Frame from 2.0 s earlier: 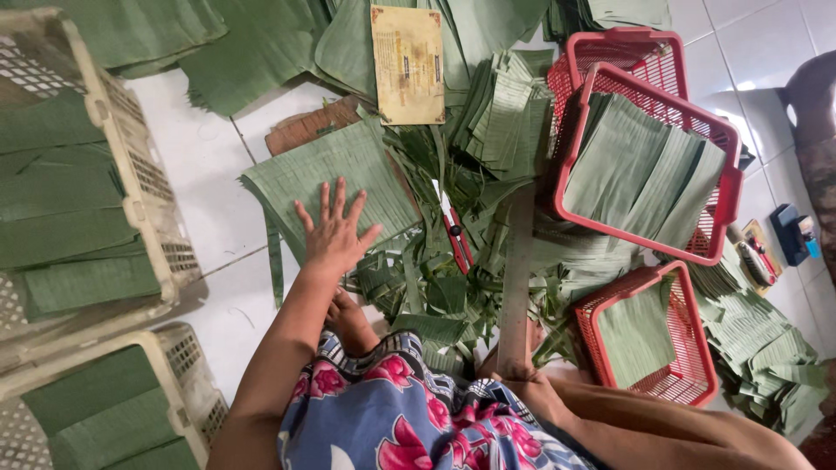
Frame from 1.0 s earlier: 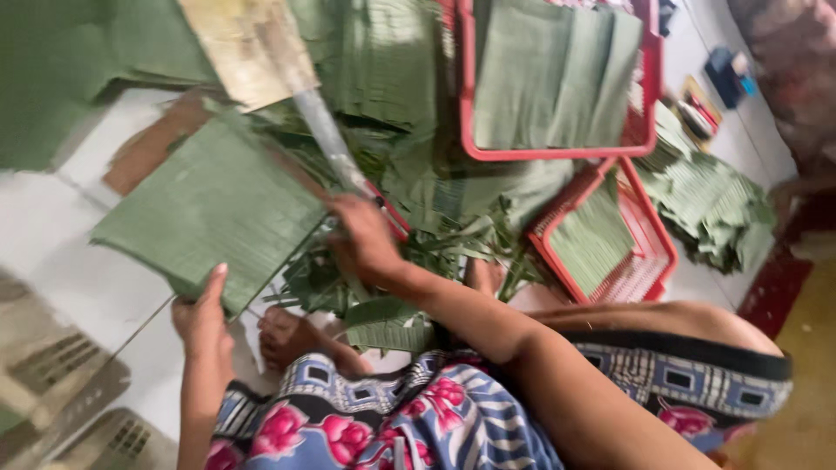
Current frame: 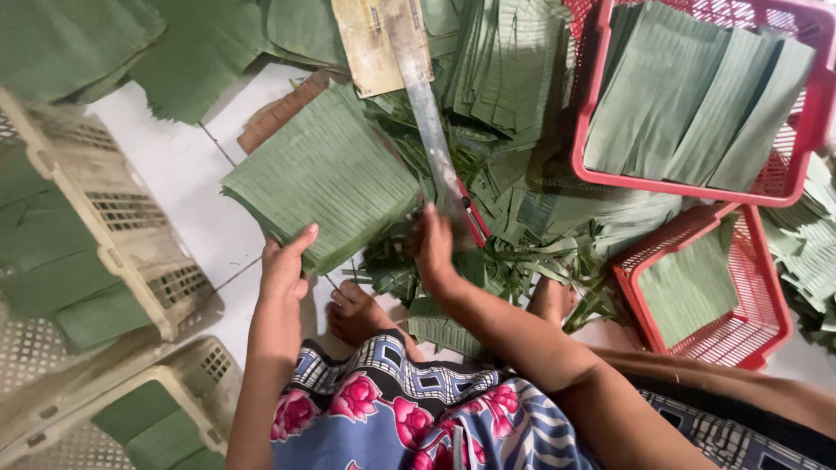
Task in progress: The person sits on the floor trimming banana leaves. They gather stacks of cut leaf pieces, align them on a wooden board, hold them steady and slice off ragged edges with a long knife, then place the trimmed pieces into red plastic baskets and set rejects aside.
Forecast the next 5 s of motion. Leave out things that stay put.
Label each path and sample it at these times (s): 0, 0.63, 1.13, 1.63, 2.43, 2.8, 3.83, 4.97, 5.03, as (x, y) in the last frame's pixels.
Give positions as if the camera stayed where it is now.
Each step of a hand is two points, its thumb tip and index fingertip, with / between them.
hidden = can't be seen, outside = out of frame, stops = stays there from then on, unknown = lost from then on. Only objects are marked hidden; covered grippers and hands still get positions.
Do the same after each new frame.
stack of wide banana leaf sheets: (323, 176) (344, 139) outside (804, 308) (781, 328) stops
thin stack of wide banana leaf sheets: hidden (265, 191) (317, 189) (310, 181) (316, 122) (604, 91) (741, 304) (727, 341) (727, 341)
red plastic basket of leaf strips: (703, 94) (703, 94) (703, 94) (703, 94) (703, 94) (703, 94) (703, 94) (756, 169) (758, 193)
left hand: (317, 220)/(295, 204) (277, 231)/(323, 228) (318, 213)/(327, 221) (344, 204)/(341, 207) (312, 160)/(304, 117) (518, 201)/(529, 113) (561, 113)/(529, 58) (575, 172)/(556, 174) (579, 188)/(562, 187)
right hand: (428, 195)/(415, 214) (409, 172)/(420, 127) outside (792, 346)/(796, 321) (800, 229)/(812, 217) (581, 205)/(564, 158) (739, 332)/(741, 308) (804, 207)/(805, 217) (806, 237)/(806, 249)

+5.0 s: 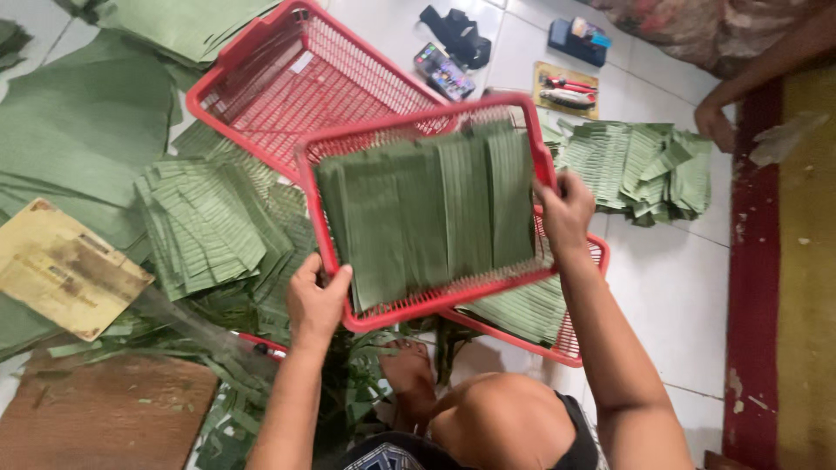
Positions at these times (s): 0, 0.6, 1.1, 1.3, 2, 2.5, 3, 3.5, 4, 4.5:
red plastic basket of leaf strips: (428, 211) (466, 277) (456, 271) (445, 261) (470, 244) (446, 244) (502, 251) (533, 265) (531, 258) (531, 258)
left hand: (347, 269)/(334, 277) (371, 289)/(356, 306) (331, 285)/(349, 288) (367, 311)/(376, 311) (381, 280)/(366, 264) (405, 317)/(388, 291) (422, 280)/(420, 262) (451, 272)/(455, 234) (280, 295)/(279, 256) unknown
right hand: (538, 183)/(547, 189) (542, 220)/(564, 200) (453, 185)/(464, 181) (470, 176)/(481, 175) (546, 232)/(548, 243) (573, 225)/(581, 233) (602, 261)/(602, 271) (602, 308)/(609, 319) (524, 288)/(533, 256) (523, 260)/(527, 220)

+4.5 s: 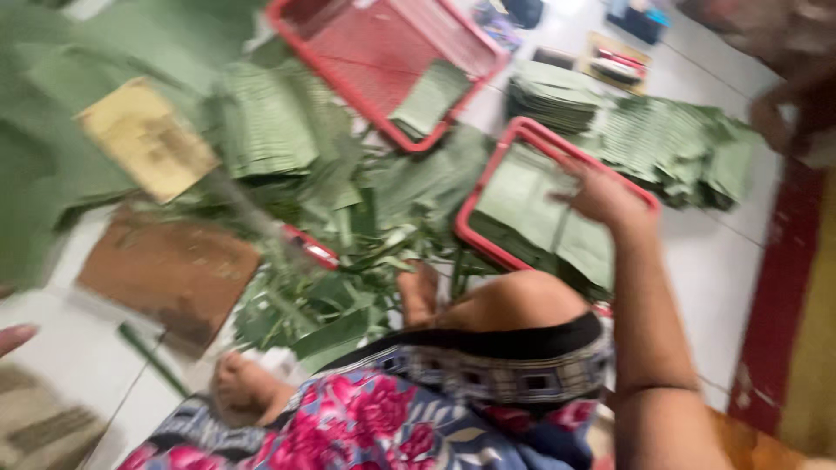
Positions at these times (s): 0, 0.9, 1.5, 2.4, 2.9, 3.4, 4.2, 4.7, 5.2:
stack of narrow banana leaf strips: (268, 120) (268, 120) (270, 123) (266, 126) (249, 154) (205, 240) (156, 275) (106, 346) (144, 325)
right hand: (545, 202)/(556, 168) (292, 135)/(315, 114) (276, 147)/(312, 123) (273, 150)/(306, 110) (254, 160)/(261, 138) (220, 253)/(213, 214) (204, 302)/(184, 233) (163, 329)/(139, 288) (184, 277)/(151, 271)

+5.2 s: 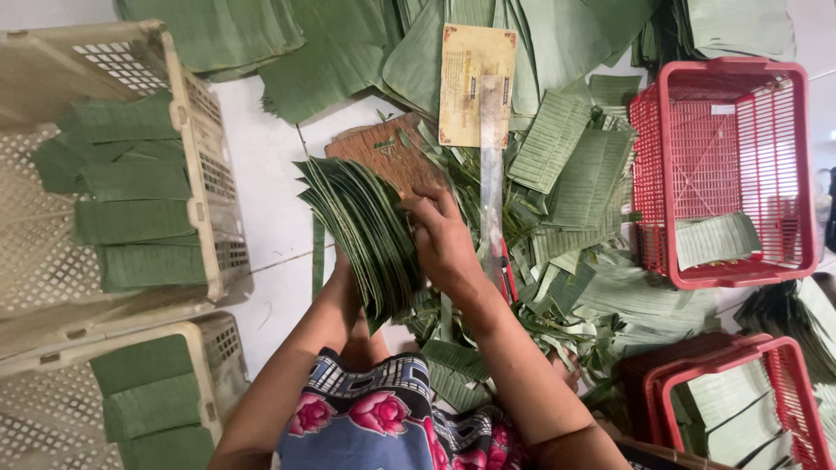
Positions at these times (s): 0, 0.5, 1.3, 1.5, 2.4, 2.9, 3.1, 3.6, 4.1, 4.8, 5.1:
stack of narrow banana leaf strips: (362, 238) (356, 245) (338, 254) (343, 252) (337, 251) (339, 251) (331, 252) (333, 244) (335, 246) (332, 245) (324, 247)
banana leaf piece: hidden (393, 195) (425, 207) (425, 191) hidden hidden hidden hidden hidden hidden hidden
banana leaf piece: hidden hidden hidden hidden hidden hidden hidden hidden hidden (373, 203) (421, 192)
left hand: (359, 197)/(381, 200) (350, 208)/(378, 211) (326, 213)/(358, 216) (337, 222)/(363, 226) (326, 207)/(351, 209) (328, 219)/(355, 220) (320, 215)/(346, 213) (318, 209)/(350, 207) (319, 211)/(352, 218) (317, 213)/(348, 219) (311, 218)/(342, 224)
right hand: (417, 223)/(402, 199) (395, 233)/(399, 204) (438, 196)/(448, 181) (387, 227)/(399, 210) (415, 219)/(417, 209) (384, 224)/(387, 217) (418, 205)/(422, 199) (427, 207)/(429, 193) (393, 212)/(393, 206) (402, 217)/(410, 210) (451, 197)/(457, 197)

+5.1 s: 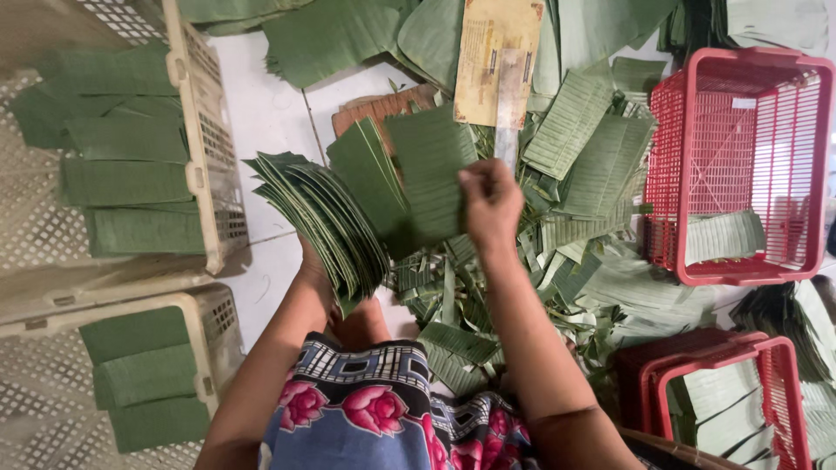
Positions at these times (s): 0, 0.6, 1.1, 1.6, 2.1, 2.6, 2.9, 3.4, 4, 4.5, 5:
stack of narrow banana leaf strips: (327, 222) (340, 224) (335, 227) (340, 227) (354, 225) (356, 224) (346, 224) stops
banana leaf piece: (431, 170) (452, 179) hidden hidden hidden hidden hidden hidden hidden hidden hidden
banana leaf piece: hidden (373, 173) (411, 174) (469, 182) (469, 182) (469, 182) (469, 182) (469, 182) hidden hidden hidden
left hand: (315, 191)/(347, 199) (326, 188)/(354, 196) (325, 176)/(364, 179) (317, 184)/(359, 190) (349, 180)/(379, 179) (352, 186)/(386, 186) (336, 187)/(380, 187) (327, 185)/(368, 191) (317, 190)/(358, 193) (326, 187)/(368, 191) (317, 186)/(360, 189)
right hand: (461, 178)/(467, 177) (397, 207)/(397, 202) (446, 180)/(449, 179) (467, 188)/(483, 165) (420, 209)/(432, 152) (395, 231)/(431, 155) (393, 223)/(410, 183) (409, 207)/(417, 204) (463, 182)/(472, 166) (390, 205)/(395, 184) (421, 190)/(424, 189)

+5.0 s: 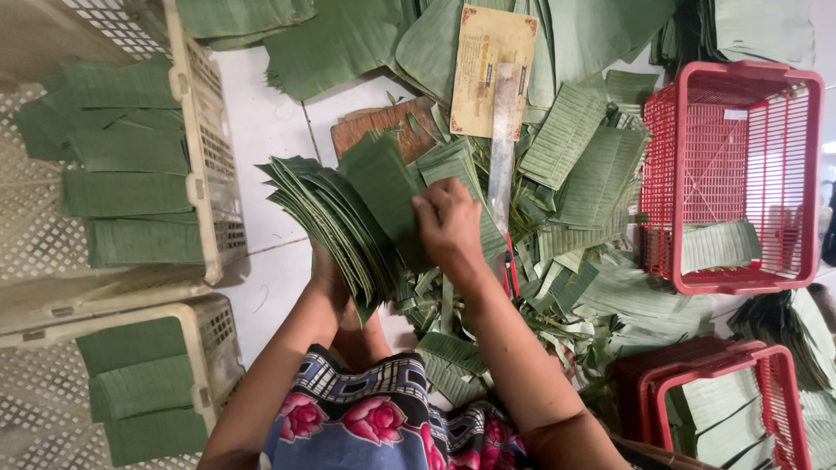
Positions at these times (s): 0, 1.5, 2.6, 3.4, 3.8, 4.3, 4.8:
banana leaf piece: hidden hidden (385, 195) (411, 193) (462, 196) stops
left hand: (316, 196)/(359, 199) (328, 199)/(367, 197) (323, 195)/(364, 199) (309, 198)/(347, 198) (303, 201)/(341, 200) (331, 200)/(364, 203) (338, 202)/(368, 202)
right hand: (419, 201)/(422, 200) (375, 251)/(400, 197) (412, 211)/(418, 199) (450, 197)/(450, 186) (491, 188)/(498, 172) (400, 220)/(396, 197) (391, 230)/(406, 204)

